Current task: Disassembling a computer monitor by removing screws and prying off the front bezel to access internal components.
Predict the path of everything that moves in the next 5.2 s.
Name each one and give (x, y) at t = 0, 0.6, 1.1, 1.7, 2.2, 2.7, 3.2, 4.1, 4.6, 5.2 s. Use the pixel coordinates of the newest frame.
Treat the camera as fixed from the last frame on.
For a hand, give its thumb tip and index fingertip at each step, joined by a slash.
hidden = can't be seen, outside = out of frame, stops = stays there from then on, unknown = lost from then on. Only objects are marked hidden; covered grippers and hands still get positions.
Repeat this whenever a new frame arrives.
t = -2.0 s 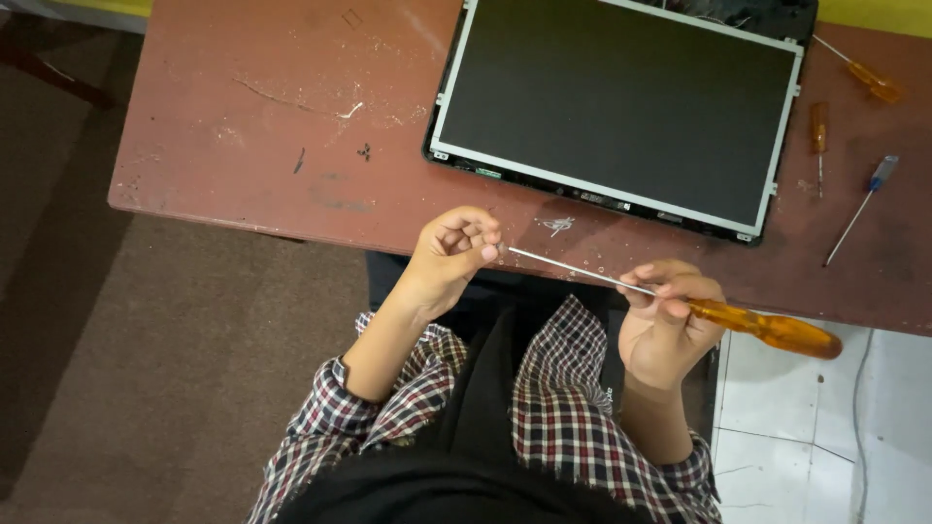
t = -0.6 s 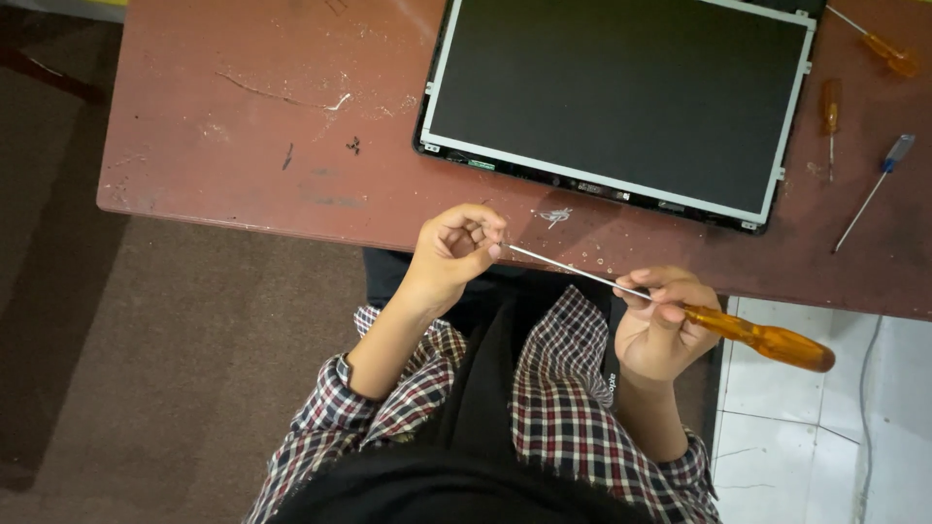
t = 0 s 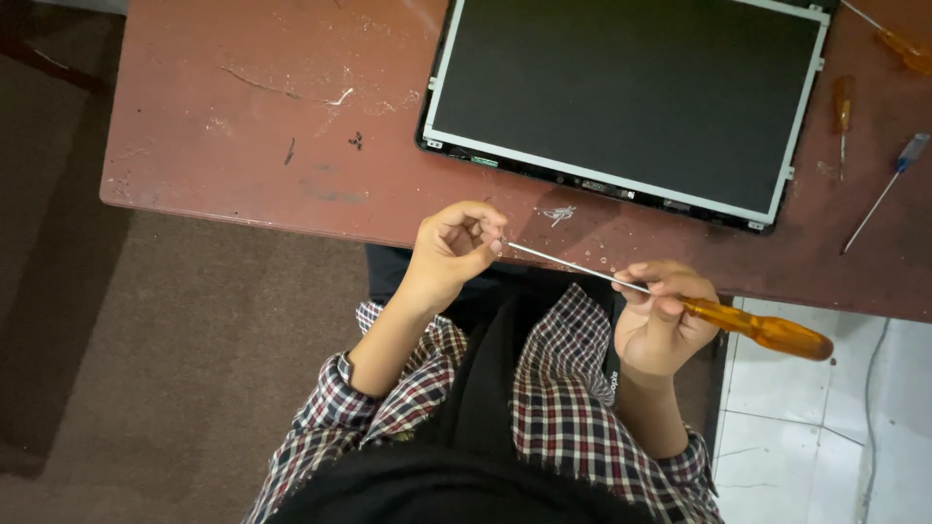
large orange-handled screwdriver: (693, 306) (713, 301) (732, 315) (728, 312) (736, 319) (876, 343) (892, 322) (885, 318) (891, 324) (892, 325)
tiny screw: (504, 240) (553, 266) (595, 273) (592, 271) (588, 268) (675, 252) (760, 237) stops
left hand: (503, 244)/(500, 221) (553, 270)/(554, 249) (592, 279)/(602, 256) (586, 273)/(593, 251) (584, 272)/(590, 258) (552, 227)/(562, 211) (530, 218)/(532, 169) stops
right hand: (680, 301)/(662, 290) (628, 280)/(617, 276) (652, 290)/(637, 285) (651, 288)/(635, 284) (646, 288)/(631, 283) (771, 275)/(757, 271) (802, 249)/(785, 255) (800, 252)/(780, 253) (804, 255)/(782, 256) (806, 257)/(786, 258)

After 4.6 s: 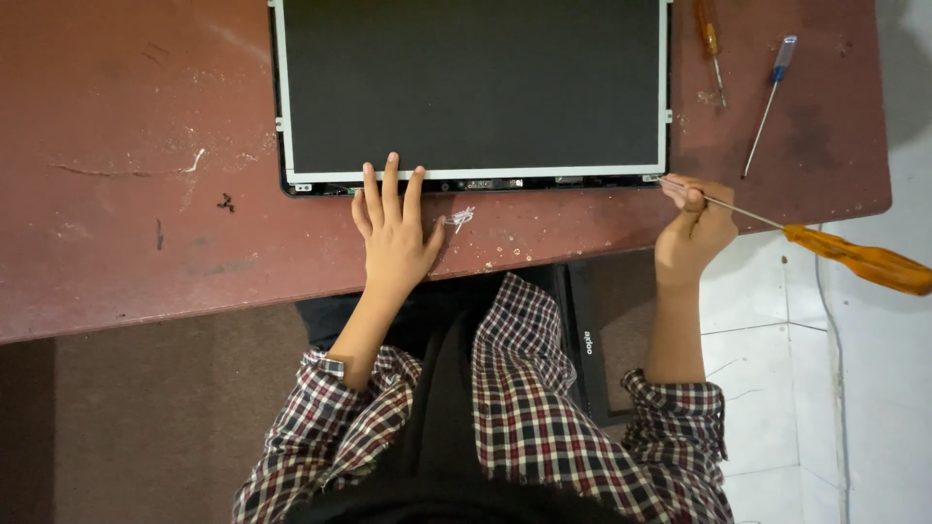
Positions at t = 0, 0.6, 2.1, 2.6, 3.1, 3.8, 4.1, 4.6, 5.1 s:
large orange-handled screwdriver: (795, 233) (797, 235) (768, 146) (739, 145) (759, 129) (782, 126) (737, 143) (747, 147) (737, 120)
left hand: (440, 219)/(420, 170) (442, 220)/(421, 170) (450, 211)/(435, 165) (726, 176)/(742, 147) (761, 160)/(779, 97) (763, 142)/(809, 98) (785, 174)/(828, 98) (754, 133)/(801, 100) (743, 137)/(771, 96)
right hand: (702, 185)/(686, 189) (704, 188)/(690, 191) (667, 158)/(673, 179) (682, 177)/(683, 196) (669, 163)/(686, 181) (724, 178)/(709, 191) (696, 183)/(708, 127) (687, 166)/(679, 173) (677, 165)/(669, 153)

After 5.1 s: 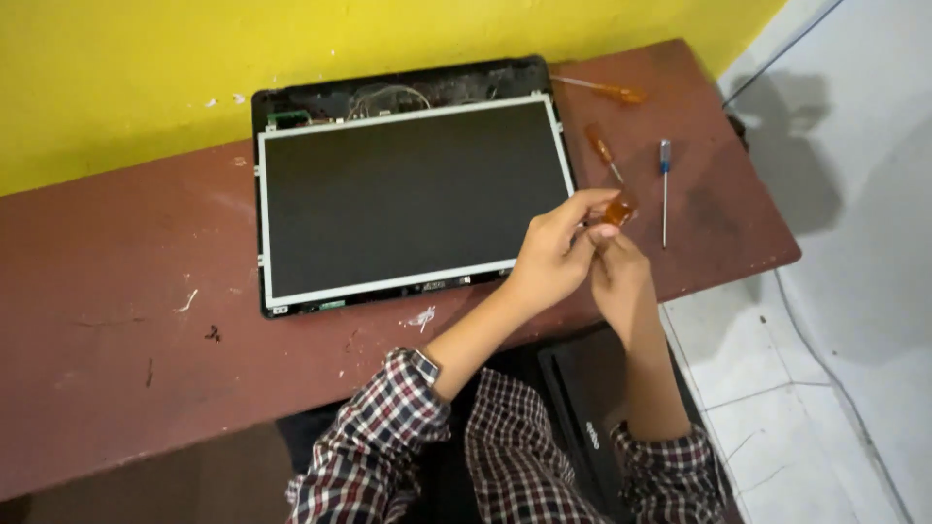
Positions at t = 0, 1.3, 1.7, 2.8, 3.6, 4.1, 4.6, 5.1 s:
large orange-handled screwdriver: (617, 213) (553, 234) (561, 234) (627, 215) (612, 214) (301, 172) (270, 282) (382, 382)
opened LCD monitor: (412, 186) (412, 186) (412, 186) (412, 186) (412, 186) (412, 186) (419, 186) (399, 227)
left hand: (614, 224)/(621, 194) (597, 231)/(577, 209) (572, 248)/(574, 223) (640, 250)/(630, 216) (622, 232)/(620, 197) (269, 178)/(325, 163) (281, 282)/(282, 273) (400, 394)/(401, 381)
right hand: (594, 252)/(585, 244) (563, 251)/(576, 252) (584, 267)/(572, 252) (580, 241)/(585, 241) (584, 251)/(590, 257) (544, 277)/(584, 243) (554, 217)/(590, 207) (520, 139)/(558, 125)

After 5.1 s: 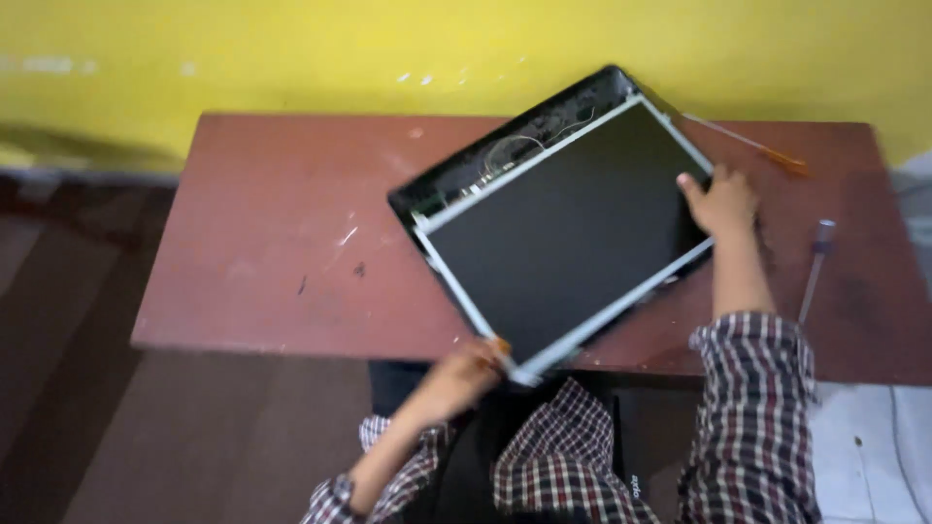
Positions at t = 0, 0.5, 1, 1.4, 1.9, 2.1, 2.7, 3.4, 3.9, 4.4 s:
large orange-handled screwdriver: (492, 354) (415, 232) (430, 246) (504, 386) (471, 391) (485, 372) (309, 382) (299, 373) (379, 350) (392, 325)
opened LCD monitor: (561, 221) (574, 235) (562, 238) (513, 270) (532, 271) (546, 259) (521, 238) stops
black monitor bezel: (663, 458) (663, 458) (663, 458) (663, 458) (663, 458) (663, 458) (648, 323) (661, 308) (847, 267) (645, 244)
left hand: (507, 370)/(508, 359) (438, 240)/(412, 237) (433, 272)/(422, 260) (508, 396)/(497, 382) (472, 383)/(466, 388) (476, 361)/(479, 366) (325, 366)/(315, 369) (301, 366)/(297, 364) (388, 348)/(377, 346) (414, 324)/(410, 325)
right hand: (681, 173)/(720, 171) (567, 316)/(603, 267) (572, 336)/(620, 295) (619, 282)/(637, 231) (574, 393)/(580, 324) (575, 365)/(586, 297) (603, 367)/(631, 350) (595, 351)/(613, 347) (716, 349)/(754, 335) (626, 343)/(630, 318)

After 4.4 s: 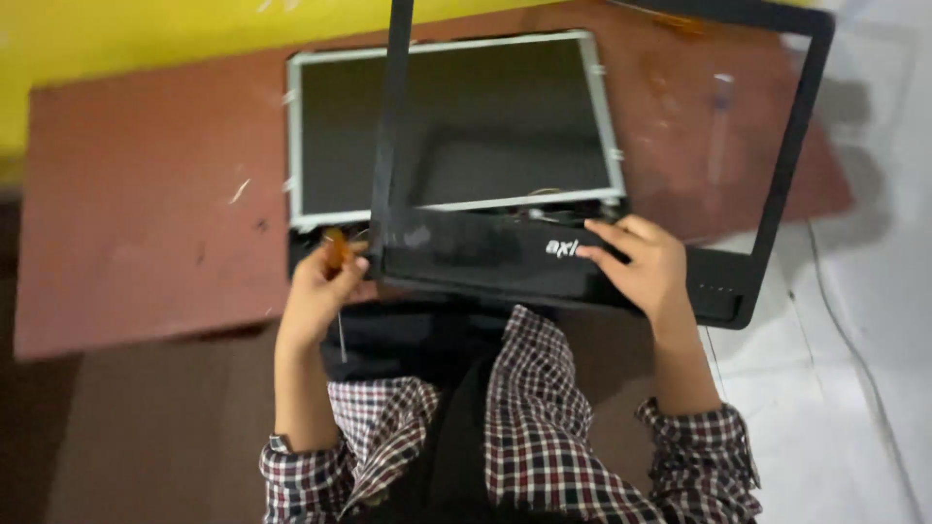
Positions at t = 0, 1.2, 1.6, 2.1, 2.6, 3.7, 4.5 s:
large orange-handled screwdriver: (338, 262) (320, 310) stops
black monitor bezel: (597, 146) (561, 262) (561, 248) (551, 240) (548, 249) (533, 257) (527, 249)
left hand: (362, 258)/(358, 259) (385, 317)/(340, 321) (378, 312)/(336, 322) (375, 311)/(337, 319) (372, 309)/(338, 316) stops
right hand: (584, 249)/(587, 223) (587, 236)/(575, 218) (572, 226)/(578, 231) (571, 230)/(586, 218) (573, 257)/(566, 236) (572, 227)/(569, 224) (560, 260)/(562, 250)

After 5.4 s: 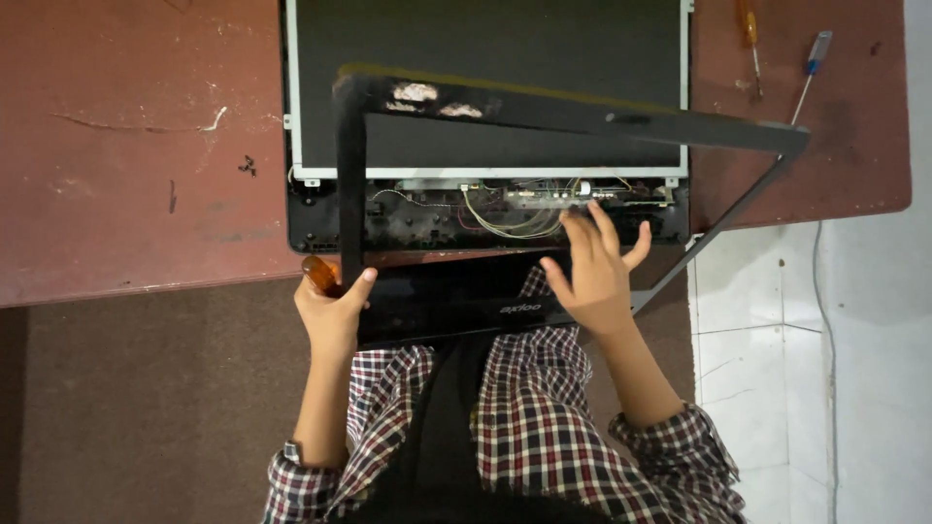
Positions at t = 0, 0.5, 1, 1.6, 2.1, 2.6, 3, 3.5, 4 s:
right hand: (543, 256)/(563, 218) (583, 192)/(588, 167) (599, 192)/(613, 193) (621, 198)/(624, 184) (614, 189)/(615, 184) (609, 194)/(627, 184) (589, 187)/(612, 193) (556, 241)/(541, 227) (580, 240)/(559, 219)

